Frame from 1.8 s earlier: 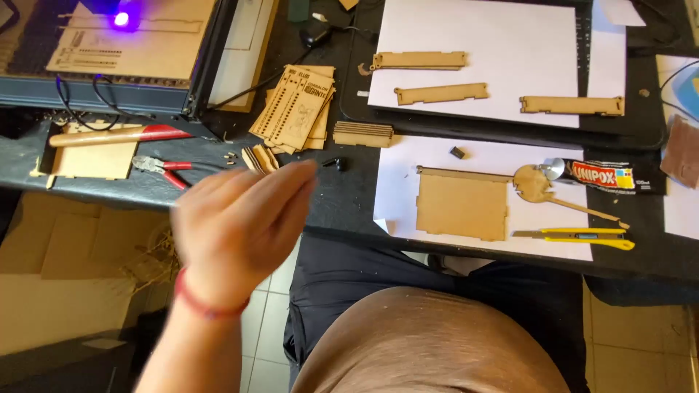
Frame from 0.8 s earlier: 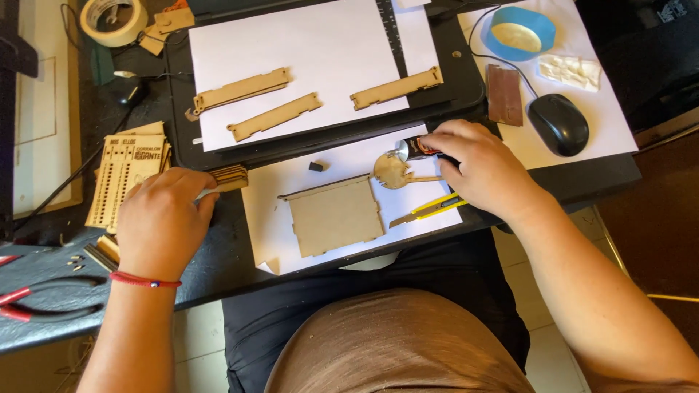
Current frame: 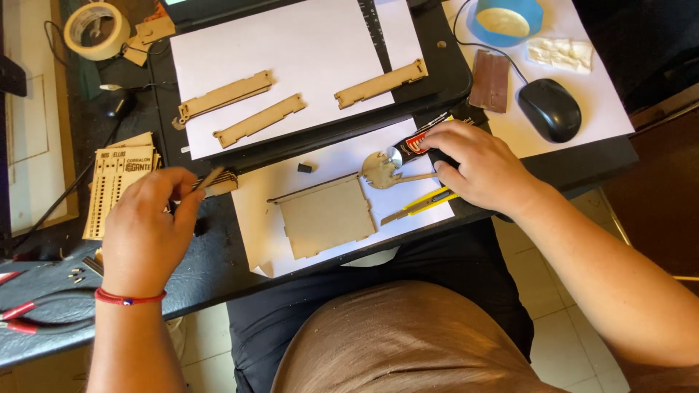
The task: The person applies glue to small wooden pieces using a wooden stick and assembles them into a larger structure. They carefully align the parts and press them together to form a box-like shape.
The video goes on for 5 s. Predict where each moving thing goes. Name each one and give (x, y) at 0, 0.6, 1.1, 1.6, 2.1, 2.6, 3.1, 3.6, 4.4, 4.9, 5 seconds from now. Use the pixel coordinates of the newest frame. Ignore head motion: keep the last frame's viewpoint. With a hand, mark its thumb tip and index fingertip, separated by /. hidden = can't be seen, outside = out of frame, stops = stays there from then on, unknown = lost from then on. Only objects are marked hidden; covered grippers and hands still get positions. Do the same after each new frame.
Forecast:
small notched wooden side piece: (205, 182) (347, 220) (372, 209) (373, 207) (356, 214) (330, 221) (342, 249) (329, 285) (336, 285) (335, 293) (334, 293)
thin wooden glue stick: (418, 177) (412, 177) (408, 177) (396, 177) (416, 159) (417, 174) (384, 248) (414, 261) (369, 274) (366, 257) (363, 273)
left hand: (195, 197)/(191, 188) (337, 227)/(345, 218) (364, 213)/(368, 204) (362, 210)/(368, 199) (352, 221)/(356, 211) (327, 237)/(335, 222) (335, 271)/(345, 263) (308, 281)/(333, 262) (334, 294)/(324, 256) stops
right hand: (438, 163)/(423, 146) (432, 175)/(427, 173) (423, 185)/(431, 185) (413, 185)/(413, 183) (432, 163)/(426, 160) (435, 182)/(426, 164) (407, 242)/(389, 231) (436, 261)/(429, 244) (399, 268)/(385, 261) (404, 245)/(391, 247) (406, 253)/(391, 262)

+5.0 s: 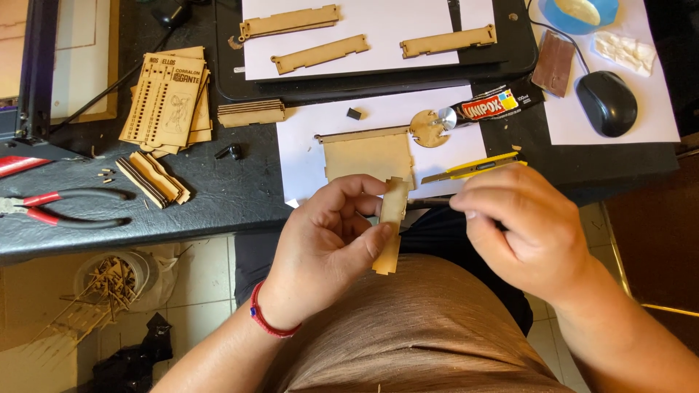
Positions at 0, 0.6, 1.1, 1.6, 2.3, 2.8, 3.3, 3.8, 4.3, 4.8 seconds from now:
thin wooden glue stick: (435, 202) (433, 200) (446, 201) (420, 235) (418, 259) (422, 252) (429, 238) (424, 240) (410, 263) (409, 258)
left hand: (388, 229)/(387, 194) (390, 234)/(390, 195) (389, 229)/(383, 189) (384, 212)/(378, 191) (386, 213)/(379, 191) (387, 214)/(380, 195) (389, 222)/(385, 195) (389, 220)/(380, 196) (385, 215)/(374, 193) (385, 214)/(375, 194)
right hand: (470, 197)/(458, 202) (464, 194)/(450, 202) (476, 193)/(469, 202) (448, 238)/(437, 234) (445, 253)/(439, 255) (448, 244)/(442, 252) (452, 245)/(449, 241) (453, 240)/(444, 242) (437, 259)/(430, 260) (437, 255)/(429, 256)

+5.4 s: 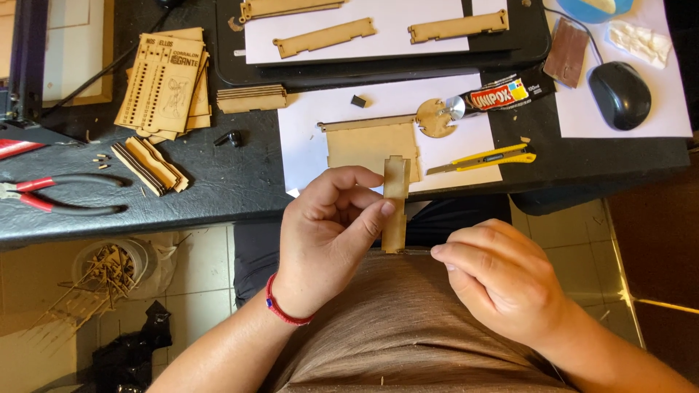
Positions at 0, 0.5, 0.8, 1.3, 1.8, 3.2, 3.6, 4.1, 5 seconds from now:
small notched wooden side piece: (394, 204) (395, 205) (396, 204) (401, 209) (402, 213) (409, 228) (410, 236) stops
thin wooden glue stick: (418, 250) (417, 255) (425, 252) (429, 244) (427, 247) (442, 202) (449, 188) (446, 197) (448, 198)
left hand: (389, 207)/(379, 188) (390, 206)/(381, 186) (392, 208)/(382, 187) (396, 209)/(386, 190) (395, 216)/(389, 193) (402, 229)/(399, 209) (404, 236)/(402, 215) (406, 236)/(404, 219) (406, 237)/(405, 223)
right hand: (447, 253)/(438, 249) (448, 255)/(438, 249) (455, 254)/(445, 248) (459, 239)/(448, 235) (461, 244)/(448, 236) (471, 201)/(462, 196) (478, 189)/(471, 186) stops

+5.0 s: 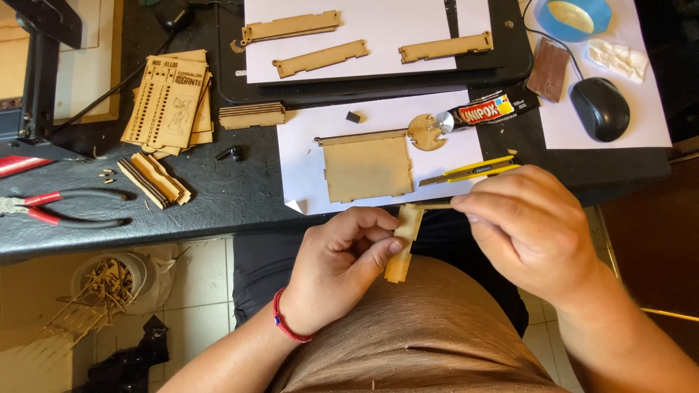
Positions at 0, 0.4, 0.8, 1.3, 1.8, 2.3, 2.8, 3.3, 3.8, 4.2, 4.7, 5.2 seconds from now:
small notched wooden side piece: (403, 243) (404, 244) (405, 245) (407, 245) (405, 246) (414, 269) (404, 254) (402, 251) (403, 237) (404, 239) (403, 242) (400, 248)
thin wooden glue stick: (437, 206) (432, 204) (434, 209) (436, 205) (444, 203) (433, 214) (447, 219) (443, 214) (437, 212) (436, 215) (435, 218) (445, 217)
left hand: (398, 244)/(397, 231) (398, 244)/(398, 231) (399, 245)/(399, 233) (402, 246)/(403, 235) (401, 246)/(400, 234) (411, 264)/(414, 253) (400, 254)/(398, 242) (394, 251)/(394, 247) (394, 255)/(395, 246) (392, 253)/(394, 248) (390, 256)/(393, 253) (385, 254)/(389, 254)
right hand: (468, 201)/(459, 200) (465, 200)/(455, 201) (461, 205)/(455, 204) (463, 201)/(456, 200) (472, 199)/(465, 200) (457, 214)/(446, 209) (475, 216)/(466, 214) (466, 207)/(463, 208) (461, 205)/(466, 214) (469, 203)/(478, 218) (472, 192)/(494, 230) (483, 191)/(496, 220)

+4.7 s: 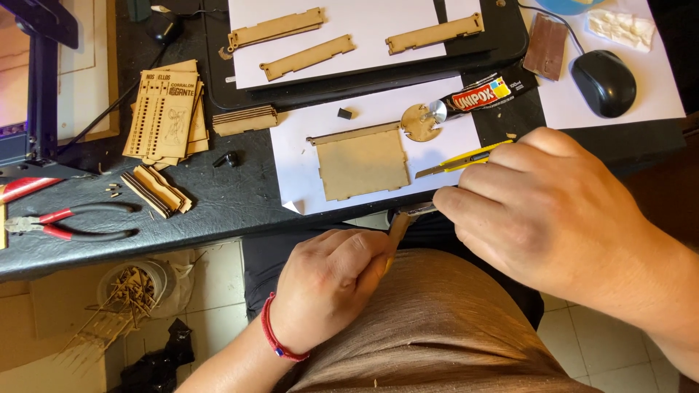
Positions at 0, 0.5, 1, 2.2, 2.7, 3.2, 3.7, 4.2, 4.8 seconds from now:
small notched wooden side piece: (395, 237) (392, 243) (390, 245) (386, 247) (382, 245) (327, 208) (311, 175) (304, 174) (310, 162)
thin wooden glue stick: (422, 211) (432, 209) (454, 221) (449, 274) (441, 281) (480, 146) (447, 143) (454, 144) (454, 144)
left hand: (383, 251)/(386, 248) (378, 250)/(381, 250) (373, 255)/(378, 233) (371, 282)/(391, 264) (370, 278)/(385, 263) (326, 212)/(326, 208) (314, 165)/(307, 186) (293, 181)/(296, 170) (302, 170)/(302, 159)
right hand: (459, 182)/(483, 220) (470, 181)/(485, 210) (467, 224)/(467, 205) (478, 268)/(463, 256) (465, 279)/(455, 262) (505, 159)/(486, 145) (473, 138)/(452, 126) (350, 154)/(338, 140) (353, 158)/(337, 132)

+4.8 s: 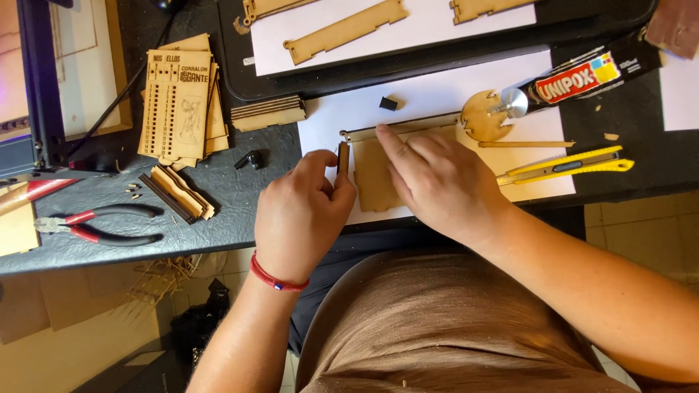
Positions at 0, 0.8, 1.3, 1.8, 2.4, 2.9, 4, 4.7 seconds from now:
left hand: (333, 178)/(334, 163) (340, 171)/(334, 161) (339, 171)/(332, 159) (345, 168)/(340, 158) stops
right hand: (395, 161)/(377, 132) (396, 165)/(376, 131) (398, 165)/(379, 133) (402, 166)/(381, 133) (391, 177)/(389, 184) (390, 173)/(386, 174) (371, 135)/(369, 147) (388, 125)/(361, 143)

